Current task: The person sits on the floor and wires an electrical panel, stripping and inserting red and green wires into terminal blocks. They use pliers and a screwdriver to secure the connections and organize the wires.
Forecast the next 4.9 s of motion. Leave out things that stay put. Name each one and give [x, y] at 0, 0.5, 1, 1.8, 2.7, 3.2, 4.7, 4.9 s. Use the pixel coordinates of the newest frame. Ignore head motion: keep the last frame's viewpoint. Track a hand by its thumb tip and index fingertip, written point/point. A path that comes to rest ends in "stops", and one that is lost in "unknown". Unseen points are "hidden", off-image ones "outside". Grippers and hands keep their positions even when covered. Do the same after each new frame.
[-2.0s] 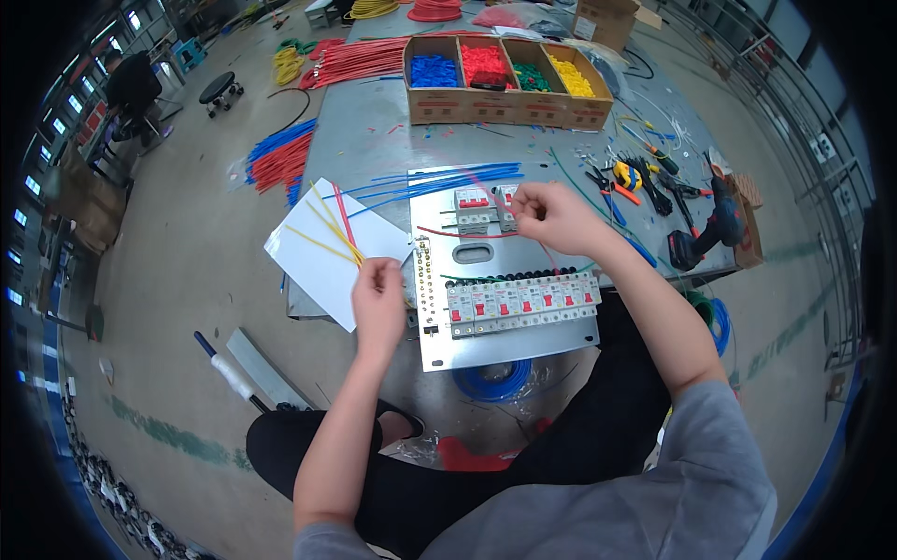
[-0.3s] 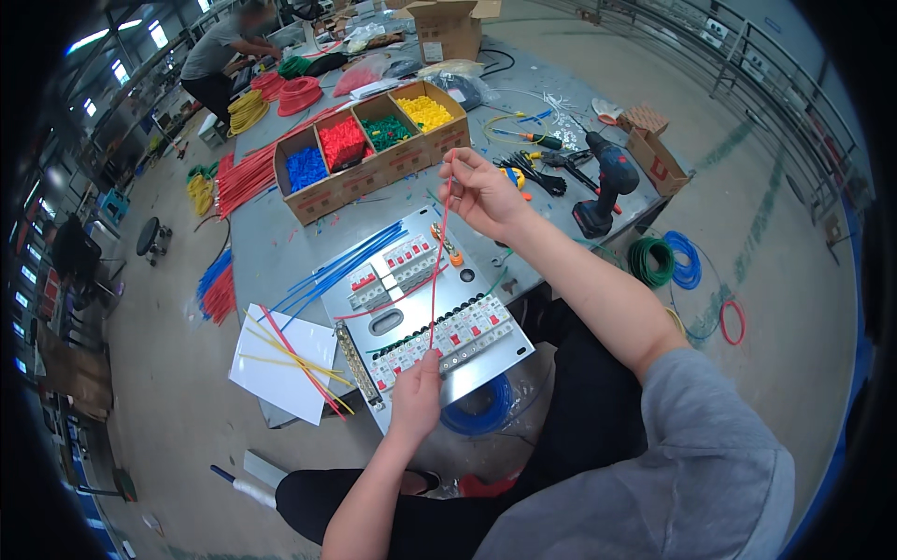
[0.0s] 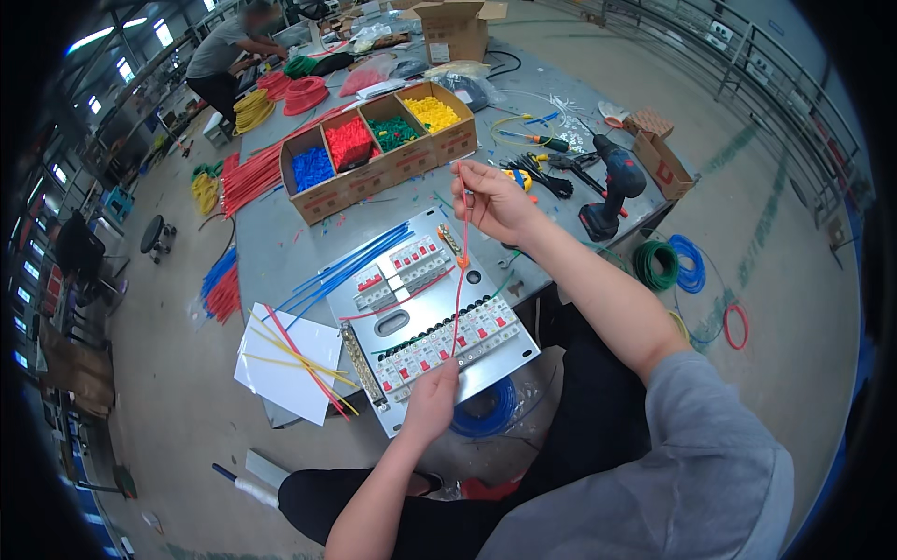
red insulated wire: [462, 266] [428, 298] [412, 301] [410, 287] [398, 285] [399, 277] [393, 279] [393, 268]
left hand: [450, 361]/[454, 392] [434, 346]/[446, 372] [419, 348]/[436, 374] [407, 333]/[421, 359] [396, 335]/[414, 355] [404, 339]/[420, 358] [404, 340]/[425, 351] [408, 339]/[428, 352]
right hand: [468, 169]/[457, 171] [412, 241]/[402, 247] [406, 240]/[382, 258] [409, 213]/[397, 218] [389, 268]/[379, 255] [390, 261]/[388, 252] [389, 279]/[379, 270] [389, 277]/[381, 266]

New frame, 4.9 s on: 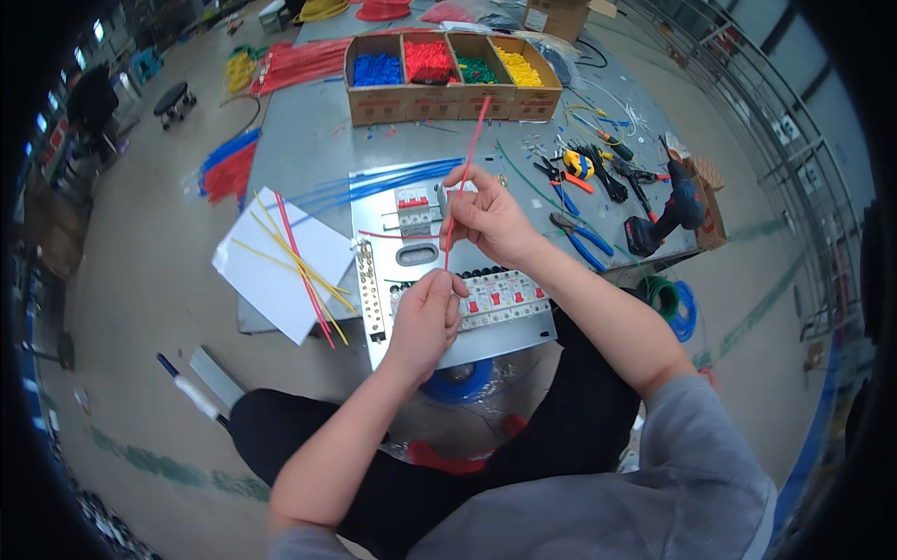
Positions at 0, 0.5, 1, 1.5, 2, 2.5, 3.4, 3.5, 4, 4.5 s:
red insulated wire: [461, 193] [464, 204] [455, 215] [461, 201] [461, 217] [442, 203] [467, 200] [467, 207] [475, 224] [482, 234]
left hand: [447, 276]/[463, 297] [456, 276]/[471, 297] [442, 288]/[447, 311] [436, 287]/[443, 310] [438, 283]/[444, 307] [424, 282]/[430, 313] [429, 294]/[428, 313] [428, 297]/[427, 315] [425, 321]/[423, 336] [418, 342]/[416, 352]
right hand: [456, 200]/[445, 186] [475, 164]/[451, 182] [453, 195]/[446, 189] [459, 185]/[449, 178] [468, 171]/[455, 171] [439, 228]/[427, 207] [485, 165]/[479, 145] [492, 160]/[486, 139] [524, 138]/[518, 124] [540, 132]/[526, 137]

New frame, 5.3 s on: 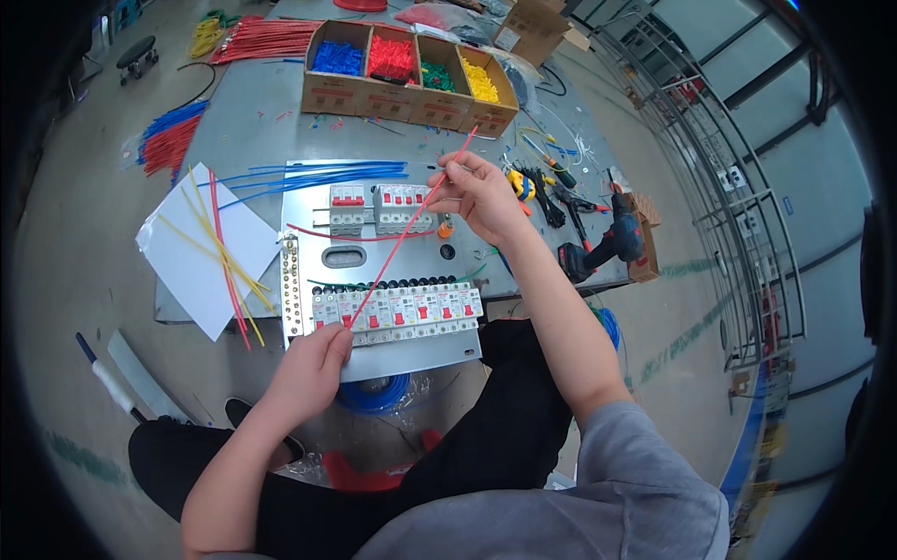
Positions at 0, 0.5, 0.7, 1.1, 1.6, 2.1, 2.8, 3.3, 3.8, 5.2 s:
red insulated wire: [408, 230] [421, 224] [418, 223] [419, 230] [407, 233] [405, 229] [405, 227] [398, 233] [379, 229] [511, 358]
left hand: [348, 335]/[344, 353] [361, 332]/[354, 352] [359, 330]/[352, 349] [349, 331]/[347, 344] [343, 330]/[340, 344] [343, 330]/[340, 345] [345, 338]/[342, 353] [339, 344]/[335, 362] [326, 336]/[324, 352] [427, 425]/[424, 446]
right hand: [456, 161]/[442, 161] [471, 153]/[455, 156] [472, 149]/[456, 155] [479, 147]/[458, 157] [449, 163]/[427, 183] [436, 171]/[408, 192] [453, 156]/[440, 144] [456, 148]/[443, 139] [404, 195]/[390, 200] [499, 380]/[487, 373]

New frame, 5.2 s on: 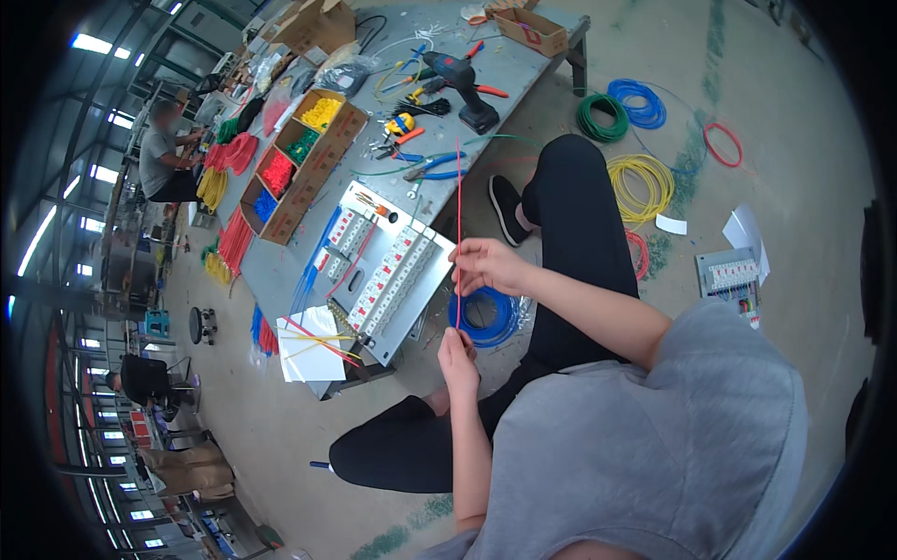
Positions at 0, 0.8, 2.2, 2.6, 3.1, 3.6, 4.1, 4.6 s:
red insulated wire: [460, 238] [499, 224] [480, 249] [480, 244] [486, 260] [489, 259] [475, 255] [474, 253]
left hand: [449, 326]/[468, 340] [481, 309]/[484, 327] [479, 320]/[490, 323] [479, 320]/[490, 323] [482, 337]/[493, 342] [483, 340]/[494, 344] [465, 333]/[465, 326] [469, 329]/[472, 324]
right hand: [458, 261]/[451, 263] [489, 256]/[485, 257] [477, 283]/[472, 293] [477, 274]/[469, 264] [489, 222]/[481, 211] [497, 210]/[488, 205] [475, 247]/[469, 252] [473, 251]/[465, 248]

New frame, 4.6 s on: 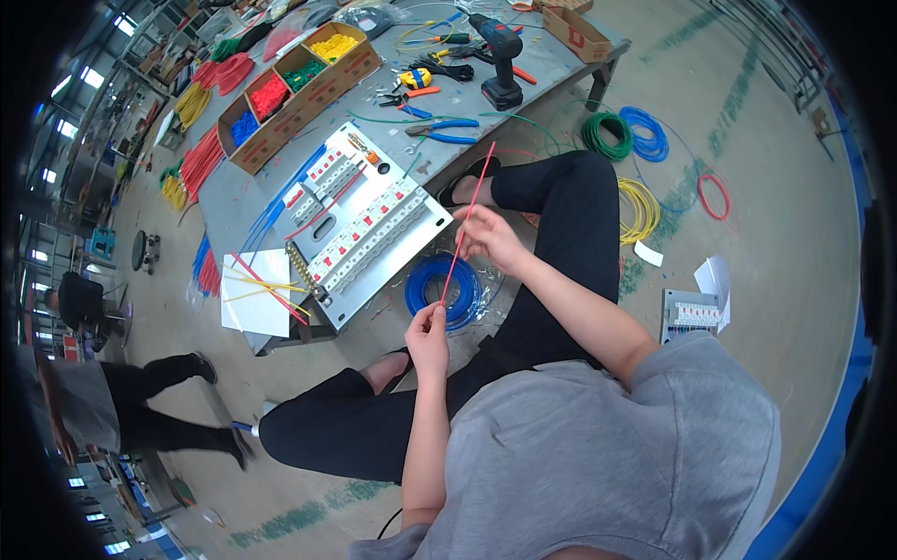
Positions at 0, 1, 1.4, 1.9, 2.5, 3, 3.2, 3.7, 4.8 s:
red insulated wire: [465, 227] [455, 216] [468, 212] [463, 217] [475, 221] [473, 213] [474, 213] [493, 214] [474, 214]
right hand: [467, 224]/[457, 219] [447, 262]/[441, 254] [450, 259]/[446, 251] [450, 259]/[445, 257] [471, 228]/[460, 240] [462, 240]/[453, 250] [453, 264]/[445, 271] [451, 271]/[445, 275] [454, 264]/[448, 271]

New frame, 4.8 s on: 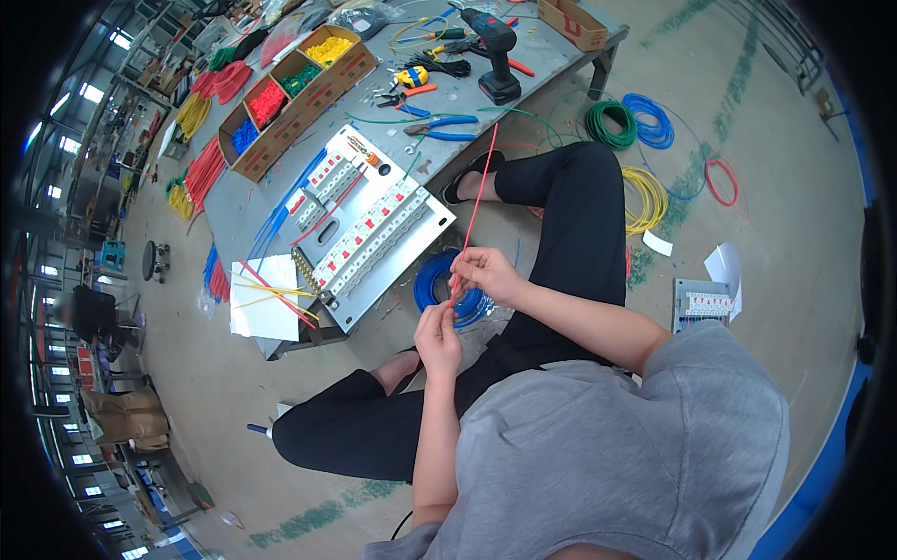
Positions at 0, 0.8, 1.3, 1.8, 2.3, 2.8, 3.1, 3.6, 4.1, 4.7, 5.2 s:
red insulated wire: [475, 213] [474, 213] [469, 214] [477, 225] [484, 268] [329, 335] [268, 290] [262, 265] stops
red insulated wire: [331, 210] [331, 210] [331, 210] [331, 210] [331, 210] [331, 210] [331, 210] [331, 210] [339, 211] [365, 167] [508, 248]
left hand: [450, 307]/[452, 304] [450, 304]/[449, 305] [448, 303]/[449, 305] [451, 314]/[451, 319] [453, 359]/[452, 363] [366, 362]/[377, 359] [291, 304]/[303, 304] [279, 310]/[288, 324] [232, 313]/[246, 317] [240, 309]/[255, 313] [501, 292]/[510, 305]
right hand: [458, 263]/[452, 271] [454, 273]/[450, 278] [458, 265]/[449, 285] [479, 214]/[472, 203] [511, 173]/[502, 165] [517, 169]/[493, 172] [503, 176]/[483, 181] [434, 178]/[427, 182] [344, 204]/[349, 200] [371, 173]/[376, 176] [506, 258]/[506, 260]

